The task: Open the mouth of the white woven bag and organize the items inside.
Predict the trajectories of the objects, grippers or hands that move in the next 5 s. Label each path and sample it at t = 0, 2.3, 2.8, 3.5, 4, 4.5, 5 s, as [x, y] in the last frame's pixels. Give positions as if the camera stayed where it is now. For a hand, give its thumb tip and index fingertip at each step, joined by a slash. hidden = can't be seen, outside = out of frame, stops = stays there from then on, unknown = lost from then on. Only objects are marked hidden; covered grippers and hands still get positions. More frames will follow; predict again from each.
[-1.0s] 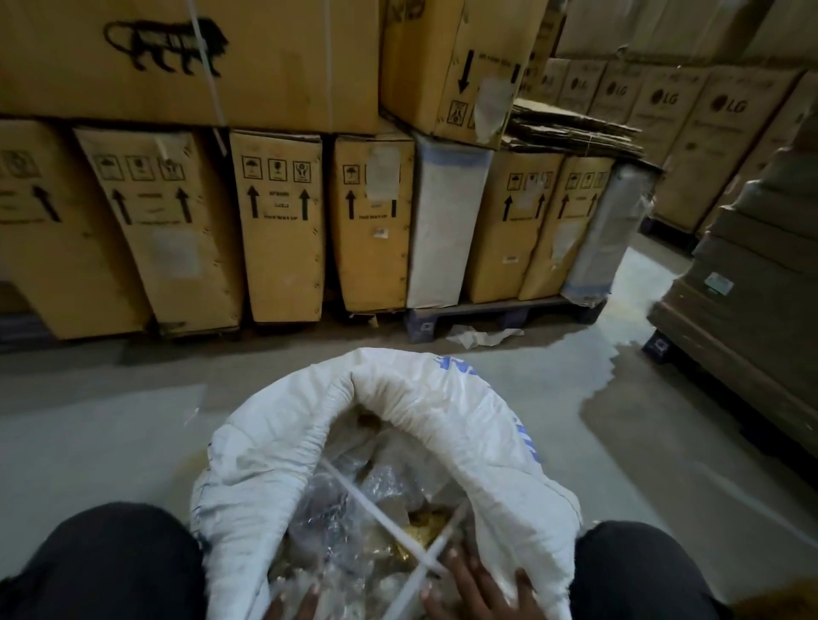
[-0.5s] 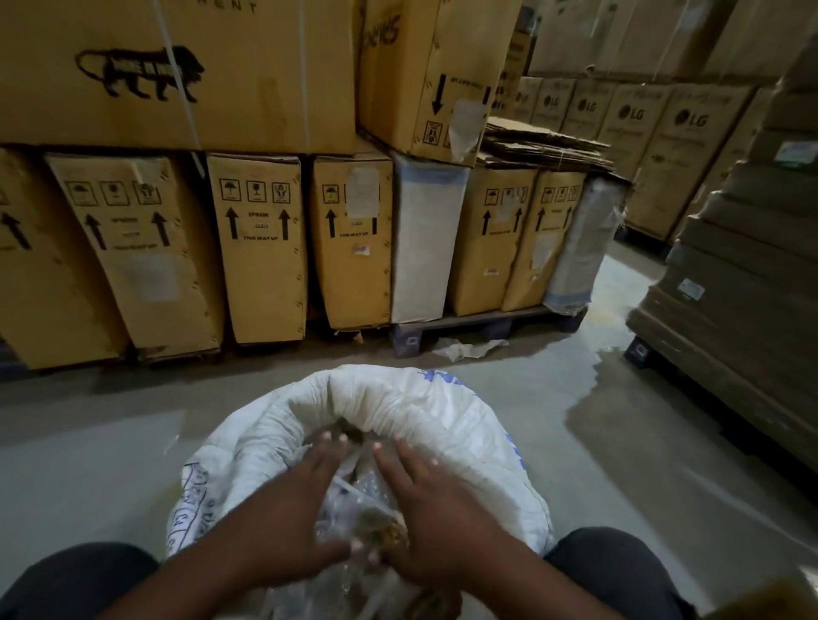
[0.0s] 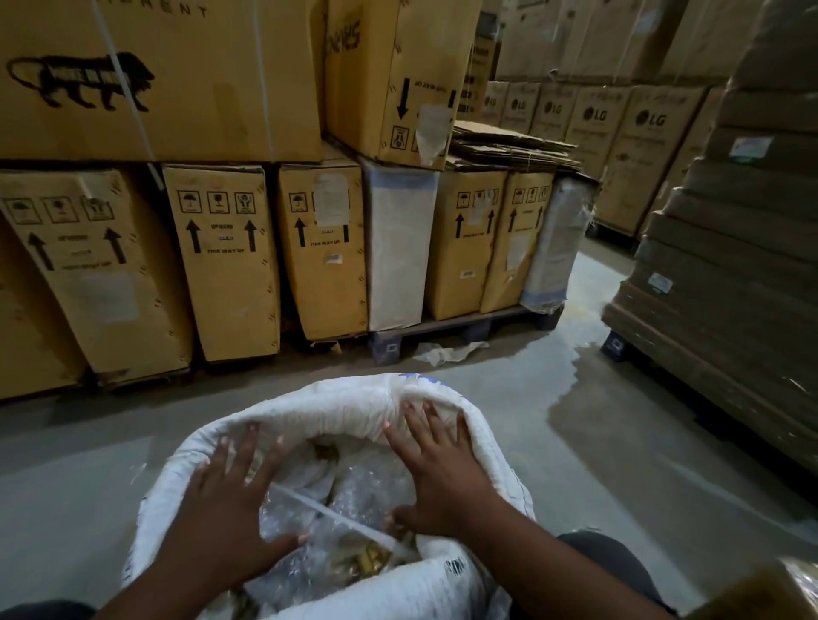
white woven bag: [332, 511] [358, 584] [341, 596] [339, 534] [344, 525] [346, 539] [351, 564]
right hand: [392, 513]/[389, 417] outside outside [389, 421]/[407, 360] [383, 427]/[385, 394] [381, 460]/[404, 437] [421, 618]/[429, 481]

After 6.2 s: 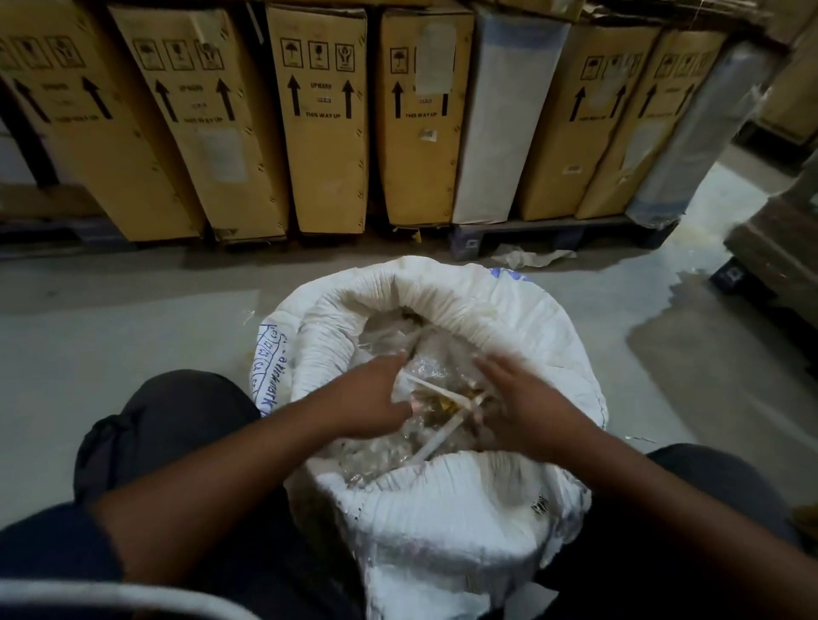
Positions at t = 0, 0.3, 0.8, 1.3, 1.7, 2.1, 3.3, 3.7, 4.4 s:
white woven bag: [428, 435] [438, 376] [430, 387] [435, 379] [438, 377] [438, 377] [424, 373] [427, 380] [426, 372]
crumpled clear plastic wrap: [419, 390] [419, 390] [419, 356] [416, 358] [417, 364] [418, 359] [431, 364] [419, 364] [417, 360]
left hand: [416, 407]/[406, 344] [374, 307]/[319, 234] [429, 359]/[420, 352] [413, 361]/[417, 365] [418, 376]/[425, 373] [409, 371]/[419, 367] [405, 322]/[399, 315] [375, 357]/[394, 326] [385, 351]/[392, 338]
right hand: [475, 416]/[473, 349] [508, 298]/[554, 235] [427, 359]/[419, 346] [436, 351]/[434, 360] [453, 363]/[438, 362] [444, 361]/[442, 353] [461, 348]/[460, 314] [466, 367]/[461, 370] [438, 346]/[448, 343]

